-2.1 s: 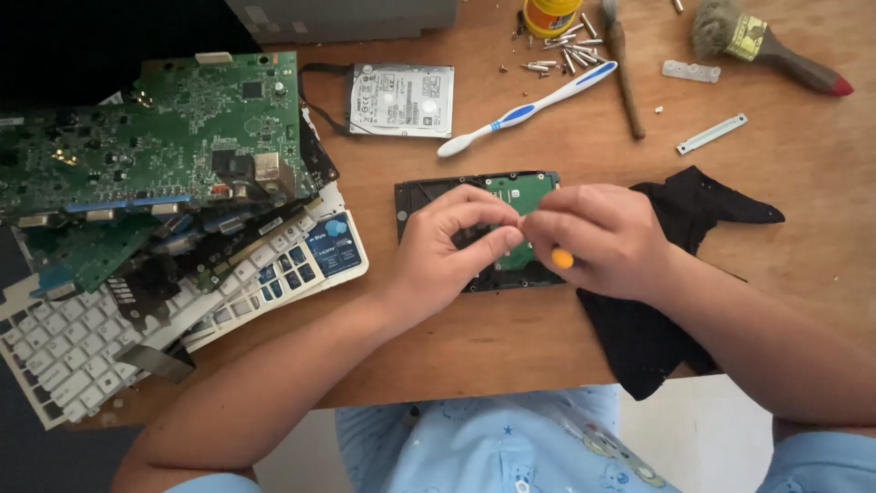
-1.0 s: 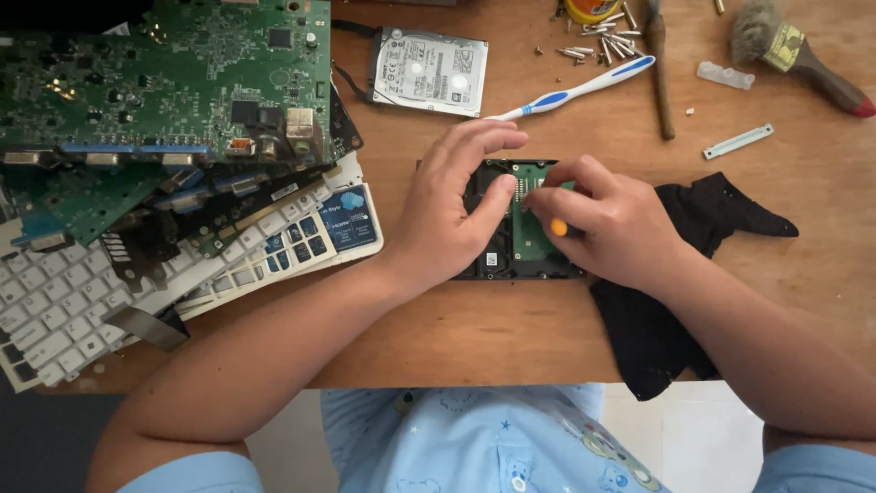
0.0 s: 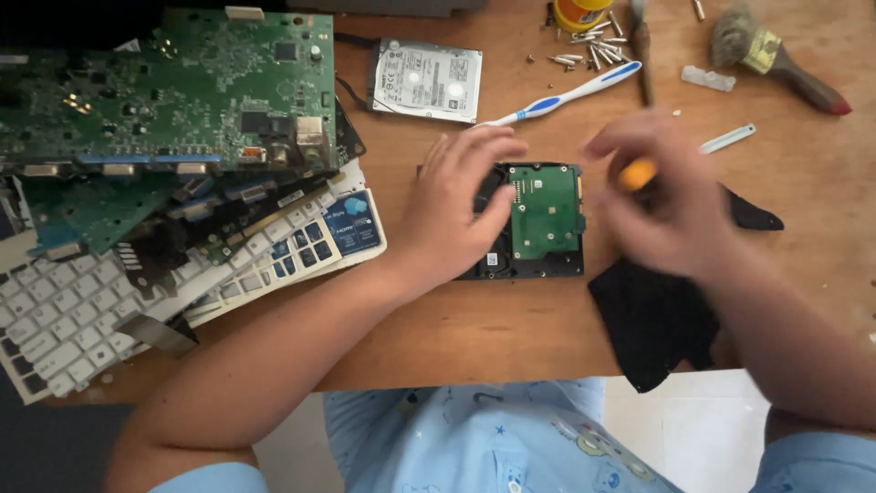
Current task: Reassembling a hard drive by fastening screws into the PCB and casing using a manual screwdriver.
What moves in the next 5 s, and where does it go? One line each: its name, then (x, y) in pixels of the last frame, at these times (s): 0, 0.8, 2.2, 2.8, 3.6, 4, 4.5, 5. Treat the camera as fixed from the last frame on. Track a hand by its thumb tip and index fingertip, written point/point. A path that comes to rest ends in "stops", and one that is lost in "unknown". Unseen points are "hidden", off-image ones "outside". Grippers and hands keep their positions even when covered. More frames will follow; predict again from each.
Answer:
orange and black screwdriver: (637, 175) (589, 162) (579, 172) (574, 173) (564, 186) (556, 187) (558, 177) (564, 183)
left hand: (508, 188)/(525, 154) (513, 201)/(529, 202) (513, 199)/(524, 205) (513, 200)/(523, 207) (499, 193)/(522, 187) (545, 213)/(548, 172) (524, 189)/(549, 173) (532, 194)/(549, 176)
right hand: (600, 182)/(595, 158) (575, 162)/(589, 137) (559, 177)/(580, 150) (599, 178)/(583, 97) (547, 180)/(596, 173) (531, 174)/(538, 167) (553, 198)/(582, 160) (591, 191)/(556, 162)

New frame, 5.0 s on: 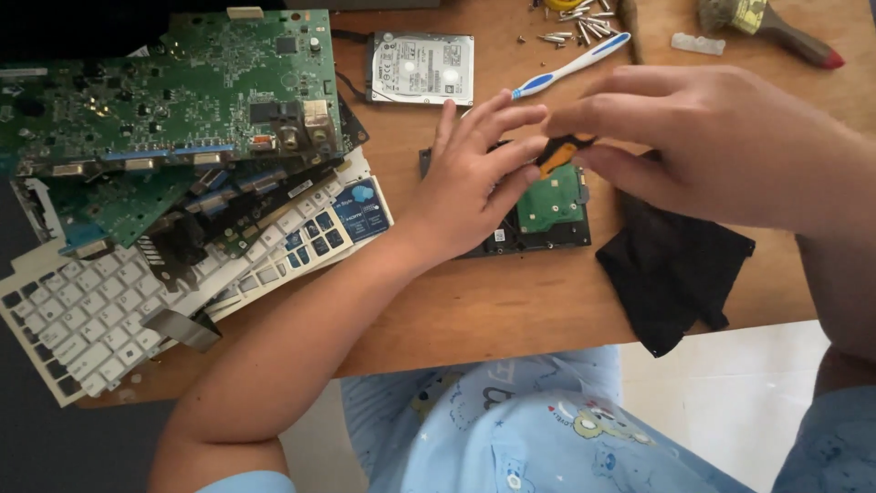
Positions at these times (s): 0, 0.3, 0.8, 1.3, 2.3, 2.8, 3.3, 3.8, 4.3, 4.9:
orange and black screwdriver: (565, 149) (572, 151) (568, 158) (577, 144) (562, 151) (565, 143) (561, 142) (564, 139) (575, 135) (612, 142)
left hand: (534, 169)/(549, 151) (489, 159)/(530, 130) (500, 162)/(534, 138) (501, 162)/(531, 141) (509, 165)/(528, 154) (509, 167)/(530, 163) (512, 170)/(535, 164) (512, 172)/(532, 168) (515, 172)/(535, 167) (514, 179)/(521, 183)
right hand: (592, 154)/(556, 129) (549, 147)/(620, 143) (592, 172)/(545, 149) (596, 162)/(539, 95) (530, 155)/(558, 125) (534, 155)/(544, 126) (565, 147)/(538, 110) (562, 155)/(537, 102) (550, 150)/(555, 114) (556, 127)/(554, 110)

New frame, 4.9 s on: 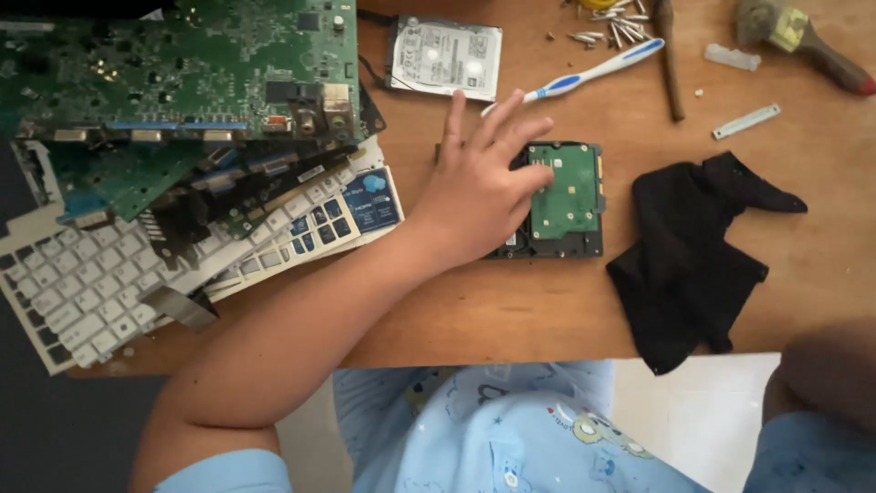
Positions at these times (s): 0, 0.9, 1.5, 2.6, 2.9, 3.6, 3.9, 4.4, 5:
orange and black screwdriver: (639, 159) (692, 175) (631, 137) (727, 128) (678, 191) (640, 175) (631, 166) (613, 161) (620, 159)
large hard drive with green PCB and silver lid: (524, 200) (524, 200) (546, 201) (585, 256) (592, 266) (556, 237) (570, 222) (571, 201) (544, 194)
left hand: (531, 185)/(537, 190) (497, 168)/(544, 143) (532, 277)/(561, 149) (519, 230)/(595, 239) (528, 232)/(603, 247) (473, 267)/(480, 201) (523, 217)/(504, 173) (539, 170)/(532, 123) (773, 463)/(819, 423)
right hand: (582, 138)/(582, 121) (656, 124)/(651, 105) (632, 121)/(617, 93) (690, 100)/(679, 85) (637, 185)/(615, 146) (604, 171)/(587, 151) (599, 164)/(588, 150) (588, 162)/(598, 154) (589, 155)/(598, 142)

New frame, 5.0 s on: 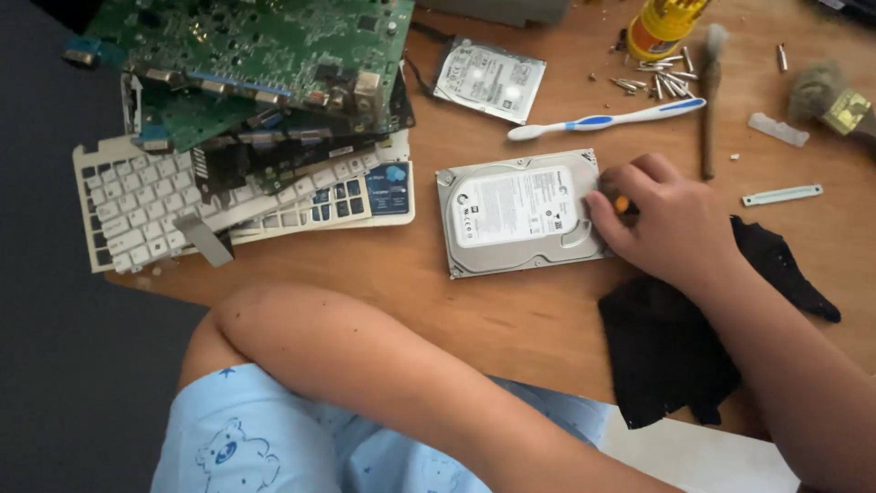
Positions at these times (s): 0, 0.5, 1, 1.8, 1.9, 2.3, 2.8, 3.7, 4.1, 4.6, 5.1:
orange and black screwdriver: (623, 205) (789, 64) (676, 92) (656, 96) (651, 103) (645, 94) (634, 85) (652, 107) (655, 116) (662, 113) (662, 112)
left hand: outside/(712, 482) (610, 230)/(608, 176) (558, 247)/(564, 143) (560, 246)/(566, 144) (561, 246)/(567, 144) (563, 246)/(566, 147) (560, 249)/(568, 148) (581, 132)/(605, 99) (637, 151)/(651, 123) (639, 145)/(664, 117) (627, 144)/(654, 114)
right hand: (592, 196)/(605, 186) (750, 59)/(808, 23) (676, 76)/(716, 34) (639, 108)/(680, 56) (630, 118)/(677, 60) (628, 105)/(665, 64) (648, 90)/(664, 39) (617, 136)/(711, 48) (629, 148)/(709, 59) (662, 125)/(682, 61) (648, 128)/(663, 71)

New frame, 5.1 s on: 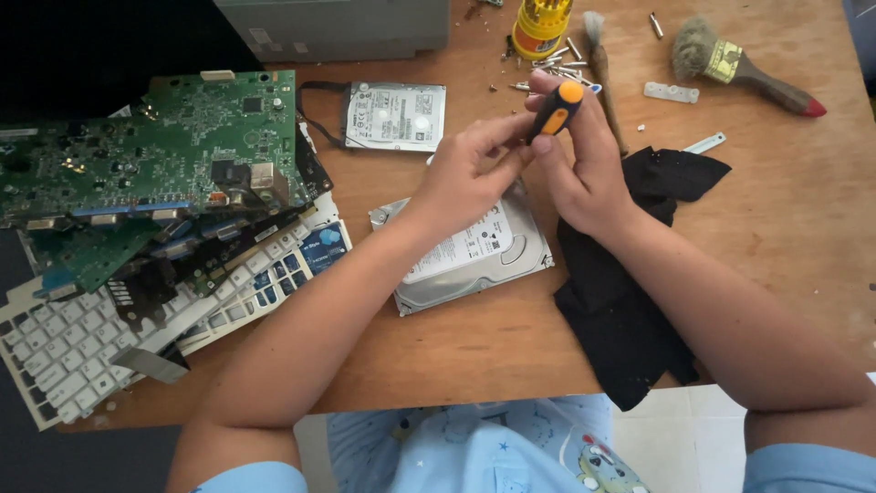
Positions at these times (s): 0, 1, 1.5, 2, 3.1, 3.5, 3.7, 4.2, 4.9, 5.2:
orange and black screwdriver: (552, 115) (549, 122) (549, 123) (551, 125) (542, 136) (552, 131) (552, 131) (589, 122) (627, 85) (629, 86)
left hand: (532, 149)/(547, 116) (525, 160)/(545, 115) (525, 159)/(548, 117) (535, 157)/(549, 119) (534, 171)/(527, 136) (535, 176)/(536, 133) (530, 163)/(540, 130) (504, 156)/(528, 132) (516, 165)/(511, 166) (516, 161)/(507, 160)
right hand: (542, 135)/(540, 80) (529, 142)/(531, 82) (530, 139)/(532, 77) (534, 140)/(537, 78) (531, 161)/(532, 98) (527, 149)/(533, 100) (530, 149)/(535, 91) (556, 131)/(553, 88) (625, 73)/(602, 64) (625, 74)/(600, 63)

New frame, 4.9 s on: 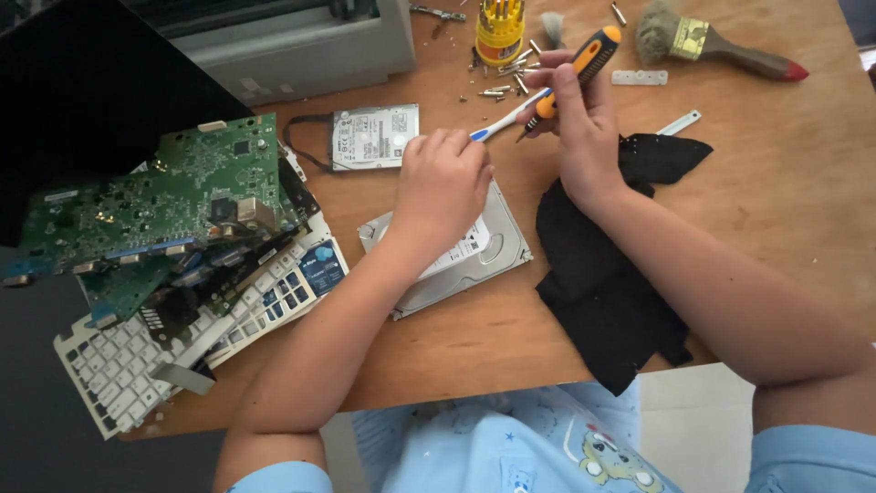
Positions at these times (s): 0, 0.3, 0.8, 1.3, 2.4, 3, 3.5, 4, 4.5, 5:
orange and black screwdriver: (571, 78) (572, 80) (581, 77) (586, 79) (528, 164) (547, 185) (551, 195) (543, 194) (557, 179) (543, 188)
left hand: (485, 165)/(480, 167) (485, 162)/(478, 162) (499, 135)/(490, 138) (510, 119)/(504, 121) (487, 224)/(462, 161) (501, 259)/(474, 174) stops
right hand: (564, 68)/(547, 62) (562, 69)/(543, 61) (572, 68)/(553, 58) (580, 68)/(561, 59) (503, 166)/(521, 141) (521, 196)/(544, 157) (525, 204)/(547, 166) (518, 203)/(537, 166) (532, 197)/(587, 134) (521, 204)/(548, 166)

